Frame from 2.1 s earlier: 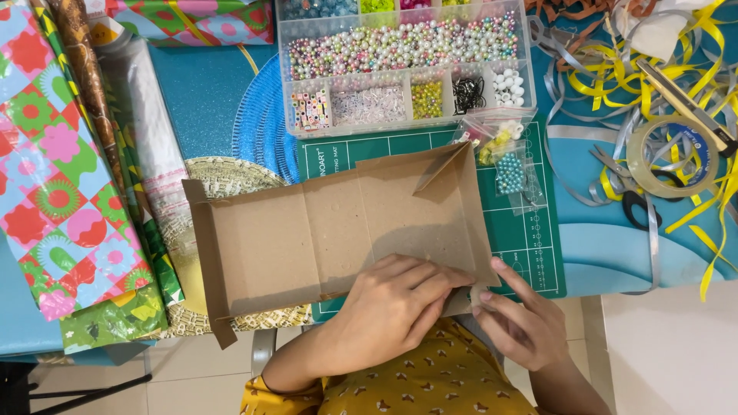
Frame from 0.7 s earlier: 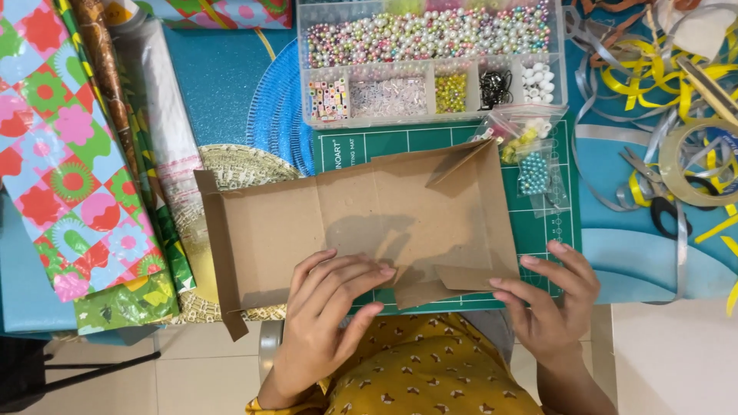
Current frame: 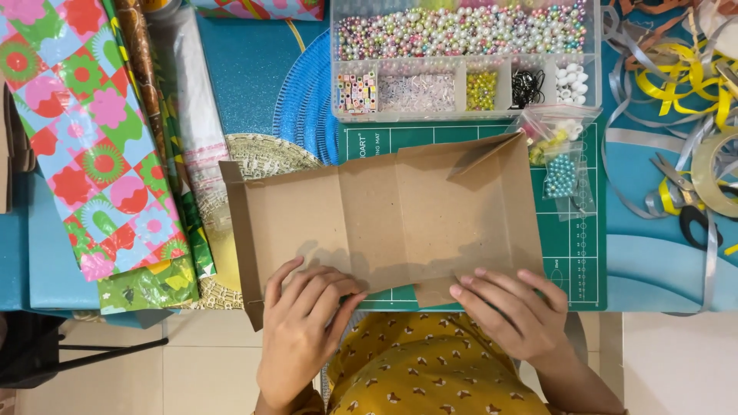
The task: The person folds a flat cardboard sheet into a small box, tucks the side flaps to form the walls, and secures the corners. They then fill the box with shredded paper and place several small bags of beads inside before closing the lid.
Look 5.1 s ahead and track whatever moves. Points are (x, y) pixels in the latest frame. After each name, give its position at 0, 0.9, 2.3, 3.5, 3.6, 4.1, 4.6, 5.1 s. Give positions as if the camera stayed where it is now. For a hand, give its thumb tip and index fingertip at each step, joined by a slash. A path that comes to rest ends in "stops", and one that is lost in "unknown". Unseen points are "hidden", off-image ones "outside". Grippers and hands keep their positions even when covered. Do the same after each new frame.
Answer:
brown cardboard box with hinged lid: (381, 222) (419, 223) (415, 226) (420, 223) (420, 222) (419, 222) (420, 220) (412, 229)
left hand: (362, 291)/(354, 290) (414, 305)/(419, 286) (412, 307)/(414, 292) (431, 300)/(427, 287) (432, 307)/(430, 287) (418, 304)/(412, 277) (327, 328)/(310, 275) (305, 305)/(306, 301)
right hand: (460, 285)/(456, 288) (438, 310)/(436, 317) (439, 318)/(441, 319) (439, 307)/(438, 303) (435, 302)/(440, 300) (433, 296)/(431, 285) (435, 288)/(435, 288) (329, 297)/(319, 284)

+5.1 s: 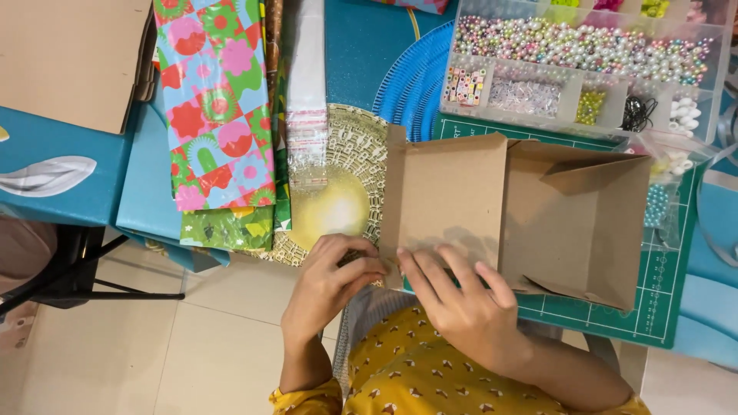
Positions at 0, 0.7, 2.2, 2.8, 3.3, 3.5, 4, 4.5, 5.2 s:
brown cardboard box with hinged lid: (510, 219) (513, 221) (521, 212) (520, 212) (499, 215) (504, 210) (544, 197) (593, 180) (579, 194)
left hand: (381, 272)/(382, 269) (370, 268)/(373, 266) (384, 274)/(401, 269) (401, 284)/(397, 269) (376, 276)/(379, 273) (404, 318)/(383, 267) (428, 240)/(470, 213) (547, 367)/(512, 276) (457, 276)/(489, 280)
right hand: (415, 267)/(405, 254) (410, 313)/(406, 296) (406, 287)/(405, 285) (413, 293)/(408, 287) (496, 318)/(514, 300) (597, 240)/(621, 216) (551, 87)/(565, 110) (712, 239)/outside (592, 260)/(605, 279)

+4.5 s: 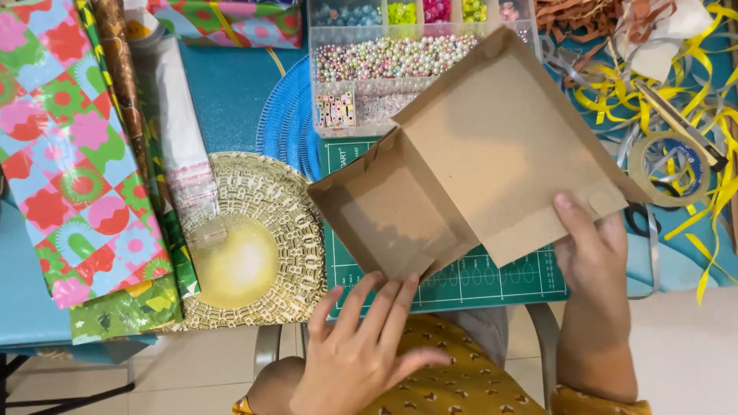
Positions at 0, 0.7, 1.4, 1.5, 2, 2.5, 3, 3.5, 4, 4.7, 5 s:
brown cardboard box with hinged lid: (455, 173) (450, 188) (452, 191) (448, 196) (446, 196) (437, 201) (435, 203) (433, 204) (433, 209) stops
left hand: (456, 357)/(409, 281) (364, 294)/(393, 289) (376, 297)/(402, 290) (394, 289)/(414, 285) (444, 294)/(438, 280) (434, 278)/(442, 265) (431, 274)/(440, 267) (437, 281)/(443, 270) (424, 287)/(446, 279) (358, 307)/(350, 287) (344, 314)/(348, 299)
right hand: (562, 199)/(581, 157) (480, 243)/(494, 257) (469, 258)/(477, 258) (451, 266)/(456, 269) (455, 286)/(455, 279) (450, 283)/(454, 293) (445, 290)/(446, 302) (446, 290)/(447, 304) (448, 287)/(454, 289) (440, 287)/(445, 295) (415, 312)/(423, 299)

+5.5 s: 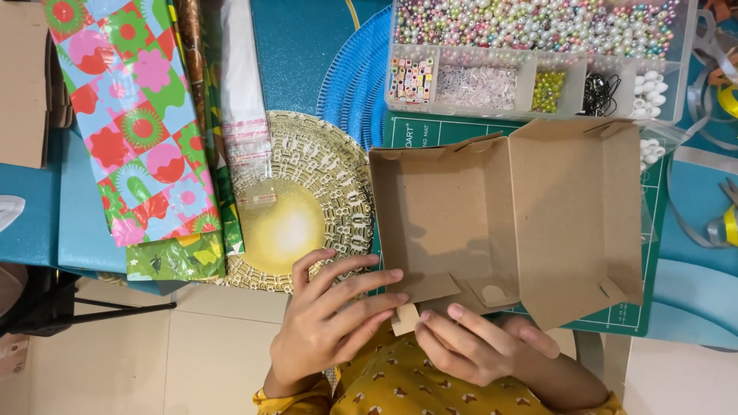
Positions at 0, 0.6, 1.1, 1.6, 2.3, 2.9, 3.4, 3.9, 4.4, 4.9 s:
brown cardboard box with hinged lid: (510, 219) (511, 220) (513, 219) (508, 219) (470, 227) (469, 224) (463, 221) (472, 218) (460, 217) (463, 219)
left hand: (389, 309)/(401, 300) (415, 335)/(418, 288) (416, 327)/(422, 294) (408, 294)/(412, 286) (544, 373)/(559, 345) (545, 344)/(556, 331) (562, 340)/(574, 328) (569, 338)/(589, 322) (564, 325)/(578, 318) (558, 332)/(588, 314)
right hand: (430, 332)/(423, 326) (433, 343)/(421, 311) (430, 350)/(423, 321) (547, 362)/(555, 363) (576, 364)/(575, 313) (603, 321)/(587, 321) (618, 330)/(619, 321) (580, 321)/(591, 313) (562, 335)/(577, 332) (557, 336)/(583, 348)

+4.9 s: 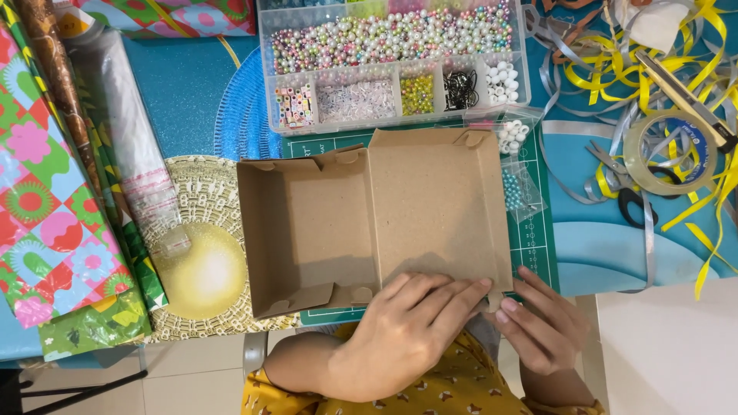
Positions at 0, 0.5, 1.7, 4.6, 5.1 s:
brown cardboard box with hinged lid: (374, 221) (370, 220) (392, 266) (402, 172) (408, 167)
left hand: (465, 308)/(484, 285) (465, 302)/(483, 284) (246, 286)/(285, 264) (376, 290)/(367, 258) (381, 290)/(366, 257)
right hand: (484, 311)/(503, 317) (483, 296)/(488, 303) (544, 174)/(522, 178) unknown

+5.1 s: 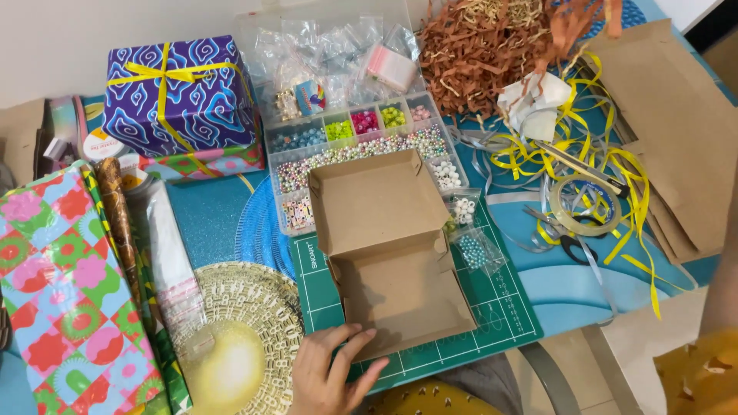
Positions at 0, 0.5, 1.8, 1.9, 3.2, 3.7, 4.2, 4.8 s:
bunch of brown shredded paper: hidden (510, 144) (384, 288) (374, 291) (398, 291) (395, 276) (395, 267) (382, 265)
left hand: (387, 359)/(370, 331) (381, 358)/(359, 334) (392, 358)/(365, 356) (392, 360)/(363, 356) (388, 300)/(354, 269) (399, 301)/(373, 246) (360, 274)/(351, 223) (390, 344)/(366, 334)

